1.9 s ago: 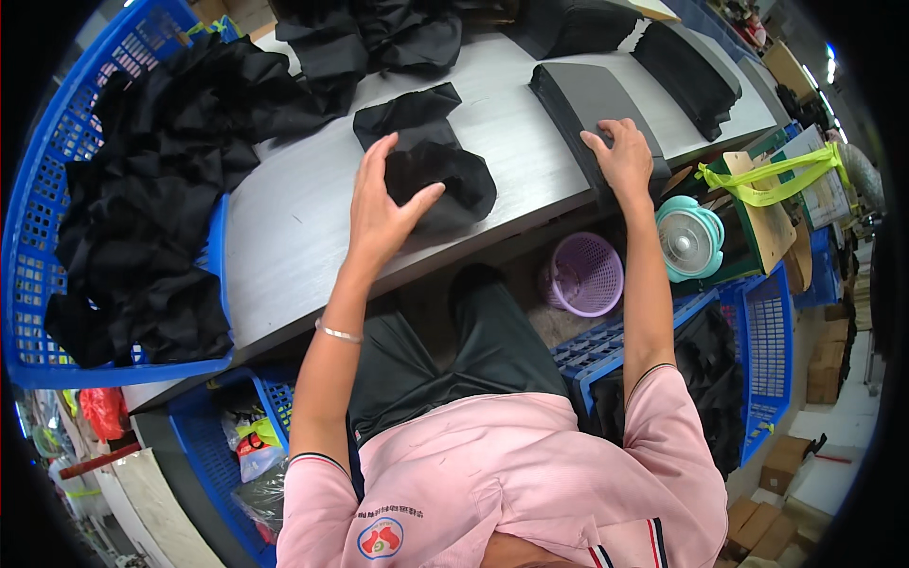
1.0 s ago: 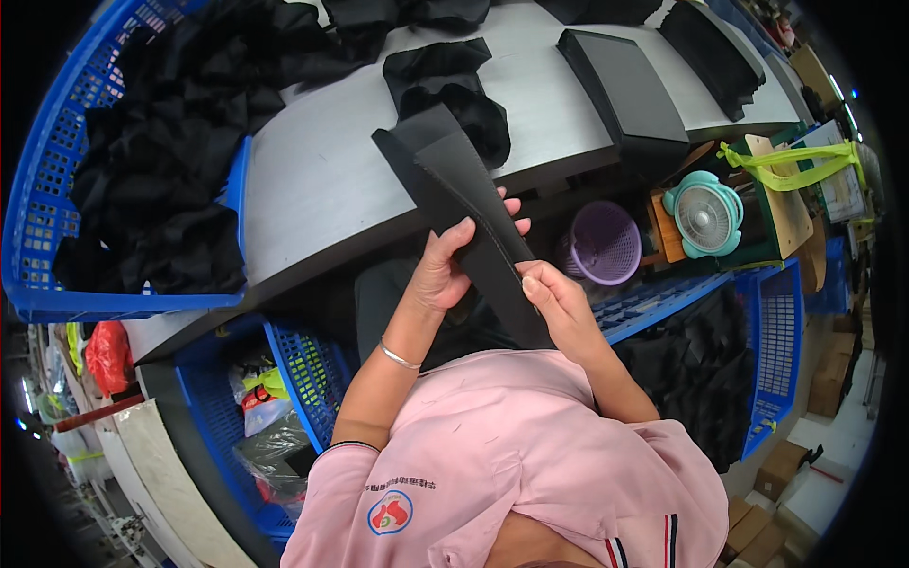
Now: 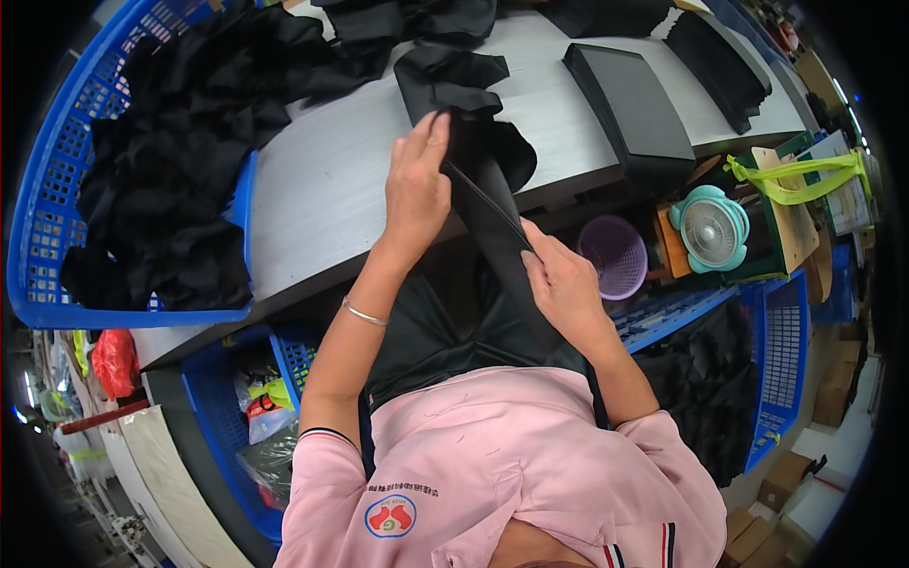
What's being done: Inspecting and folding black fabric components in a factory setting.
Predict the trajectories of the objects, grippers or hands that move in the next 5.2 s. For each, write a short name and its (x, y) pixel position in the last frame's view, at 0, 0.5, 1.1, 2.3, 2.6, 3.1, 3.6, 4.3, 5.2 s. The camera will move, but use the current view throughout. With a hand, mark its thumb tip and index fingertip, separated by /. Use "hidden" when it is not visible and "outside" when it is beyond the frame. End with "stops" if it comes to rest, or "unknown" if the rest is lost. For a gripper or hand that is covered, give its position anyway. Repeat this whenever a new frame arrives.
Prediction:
black fabric pouch: (462, 102) (502, 149) (544, 157) (516, 173) (507, 167) (503, 143) (499, 134) (474, 186) (544, 305)
stiff black insert panel: (491, 216) (508, 271) (553, 254) (524, 264) hidden hidden hidden hidden hidden
left hand: (426, 173)/(443, 120) (480, 277)/(458, 215) (506, 260)/(522, 215) (501, 273)/(513, 222) (492, 267)/(500, 219) (433, 235)/(434, 207) (467, 246)/(477, 248) (413, 246)/(437, 228) (458, 290)/(469, 271)
right hand: (528, 258)/(525, 222) (510, 200)/(513, 177) (566, 188)/(549, 176) (529, 194)/(514, 189) (517, 189)/(502, 180) (507, 188)/(517, 167) (470, 231)/(472, 207) (466, 291)/(470, 286) (561, 261)/(556, 279)

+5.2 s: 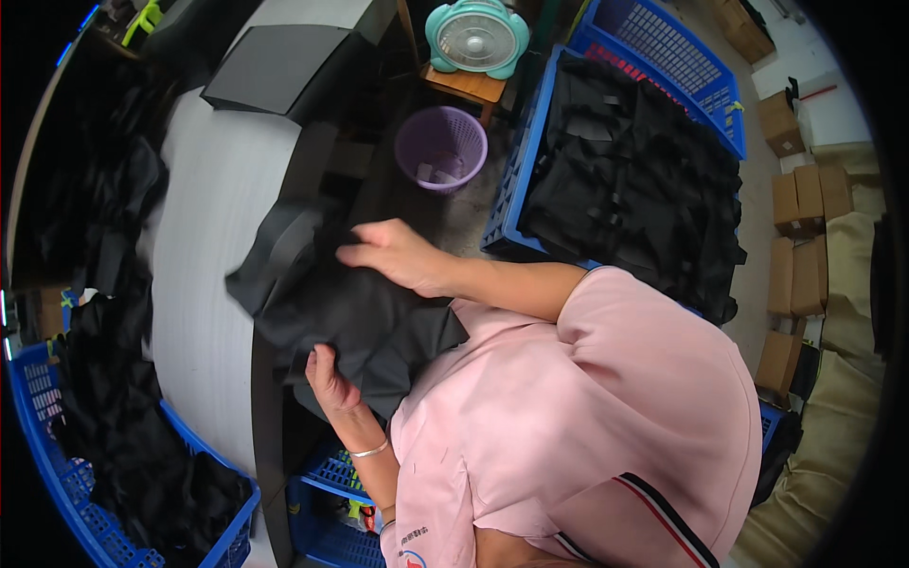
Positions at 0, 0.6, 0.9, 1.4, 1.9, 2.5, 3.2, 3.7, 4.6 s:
black fabric pouch: (341, 305) (616, 181) (607, 162) hidden hidden hidden hidden hidden hidden
black fabric pouch: hidden hidden (125, 320) (137, 330) (196, 366) (217, 317) (277, 262) (219, 371) (342, 366)
left hand: (317, 344)/(317, 317) (341, 297)/(341, 275) (223, 306)/(211, 295) (168, 328)/(157, 332) (260, 362)/(214, 370) (288, 317)/(264, 302) (310, 319)/(305, 311) (152, 386)/(160, 376) (309, 333)/(310, 321)
right hand: (336, 247)/(354, 258) (572, 198)/(575, 171) (578, 181)/(577, 172) (426, 209)/(417, 199) (252, 328)/(212, 328) (280, 298)/(268, 293) (225, 243)/(225, 249) (365, 395)/(358, 386) (279, 393)/(297, 386)

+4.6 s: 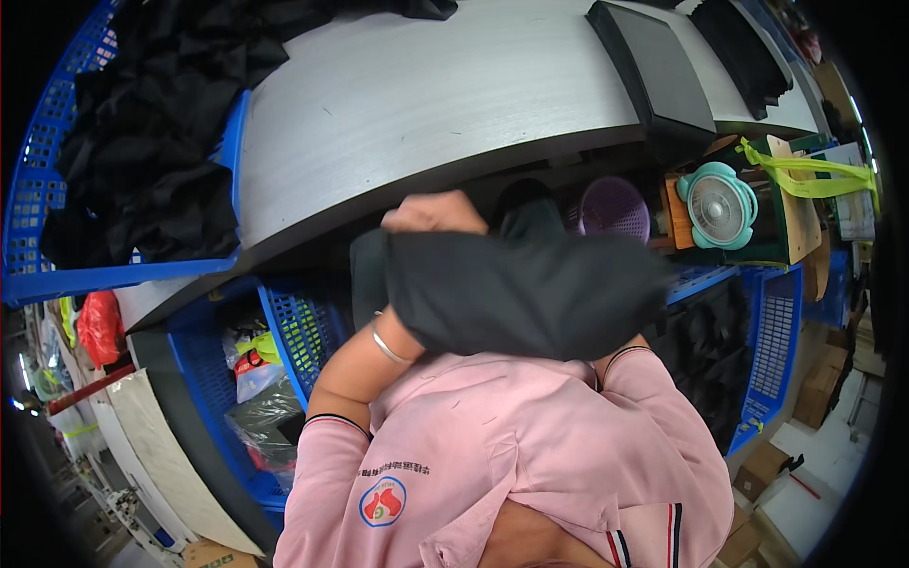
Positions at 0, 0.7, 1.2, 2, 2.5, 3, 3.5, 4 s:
black fabric pouch: (518, 294) (428, 250) (494, 208) (462, 206) (459, 218) (438, 195) (435, 84) (449, 75)
left hand: (514, 239)/(530, 235) (426, 182)/(435, 142) (481, 258)/(480, 233) unknown
right hand: (389, 227)/(404, 240) (479, 206)/(472, 186) (563, 107)/(538, 112) (527, 144)/(519, 144) (524, 161)/(527, 132) (500, 148)/(496, 145) (578, 67)/(587, 52) (488, 135)/(485, 120)

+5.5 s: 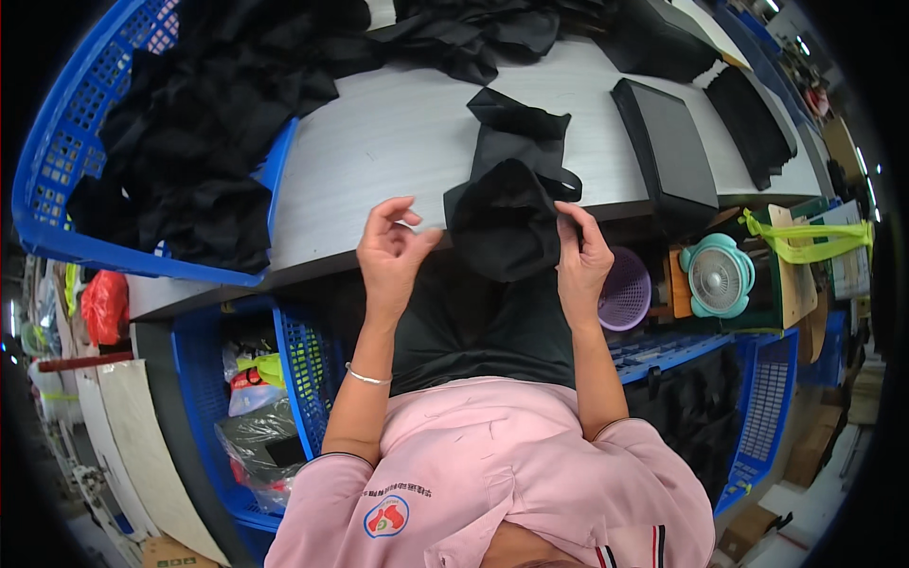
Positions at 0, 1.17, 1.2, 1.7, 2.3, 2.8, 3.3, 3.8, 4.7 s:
black fabric pouch: (511, 192) (204, 393) (189, 401) (143, 444) (142, 453) stops
black fabric pouch: hidden hidden hidden hidden hidden hidden (219, 150) (446, 183) (423, 176)
left hand: (425, 224)/(414, 202) (197, 404)/(174, 387) (179, 418)/(155, 402) (124, 457)/(120, 470) (310, 307)/(311, 295) (265, 191)/(273, 175) (245, 144)/(218, 138) (403, 230)/(419, 228) (516, 208)/(508, 204)
right hand: (576, 226)/(573, 207) (531, 289)/(519, 276) (529, 290)/(516, 278) (505, 303)/(493, 290) (508, 315)/(499, 300) (524, 318)/(516, 303) (519, 314)/(510, 299) (508, 205)/(500, 188) (526, 235)/(519, 202)

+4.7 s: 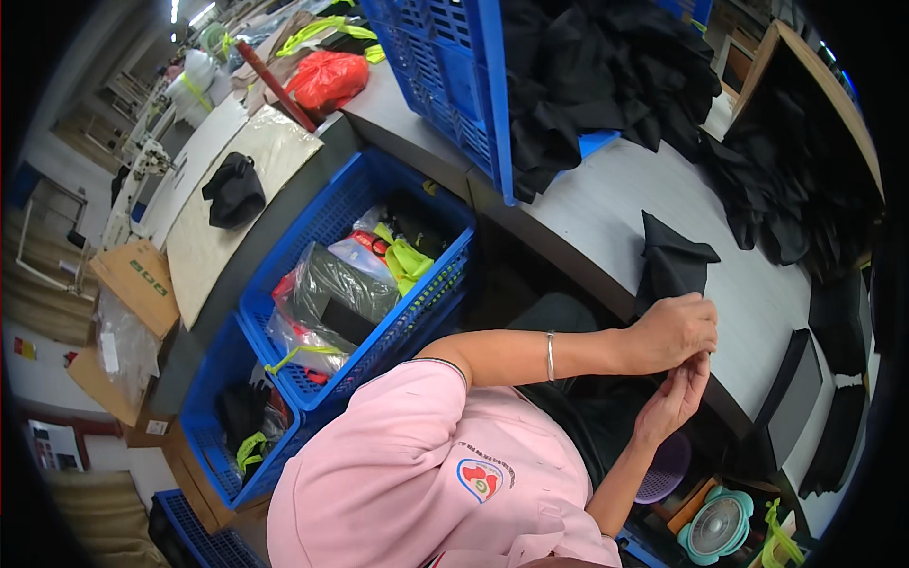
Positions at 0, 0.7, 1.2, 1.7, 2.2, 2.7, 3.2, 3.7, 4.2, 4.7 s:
black fabric pouch: (673, 267) (694, 341) (688, 377) (692, 407) (687, 400) (723, 384) (684, 385) (634, 304) (630, 408) (637, 388)
left hand: (709, 346)/(707, 339) (665, 440)/(661, 438) (633, 465)/(630, 462) (715, 343)/(714, 348) (698, 346)/(729, 308) (672, 401)/(682, 399) (682, 362)/(679, 366) (674, 227)/(674, 237) (657, 342)/(660, 358) (714, 349)/(714, 346)
right hand: (684, 368)/(698, 343) (677, 365)/(692, 353) (669, 371)/(682, 358) (671, 365)/(680, 355) (689, 349)/(698, 340) (706, 350)/(712, 342) (676, 368)/(678, 353) (609, 418)/(609, 420) (703, 378)/(683, 383) (586, 360)/(571, 363)

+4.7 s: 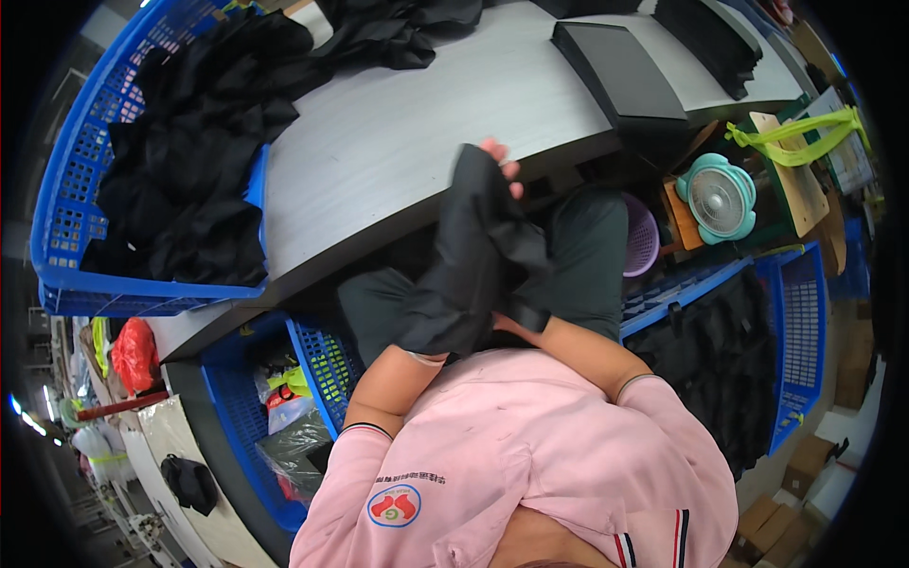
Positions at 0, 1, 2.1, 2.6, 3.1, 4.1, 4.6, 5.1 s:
black fabric pouch: (476, 258) (406, 338) (416, 245) (442, 107) (463, 112) (421, 103) (427, 96) (422, 76)
left hand: (476, 157)/(488, 147) (398, 302)/(412, 272) (408, 260)/(408, 227) (427, 180)/(433, 164) (431, 124)/(449, 118) (400, 142)/(388, 125) (388, 151)/(362, 121) (541, 338)/(551, 350)
right hand: (431, 290)/(428, 304) (455, 287)/(441, 280) (517, 201)/(499, 208) (540, 49)/(543, 40) (522, 140)/(500, 135) (485, 134)/(490, 129) (505, 137)/(516, 119) (614, 92)/(629, 82)

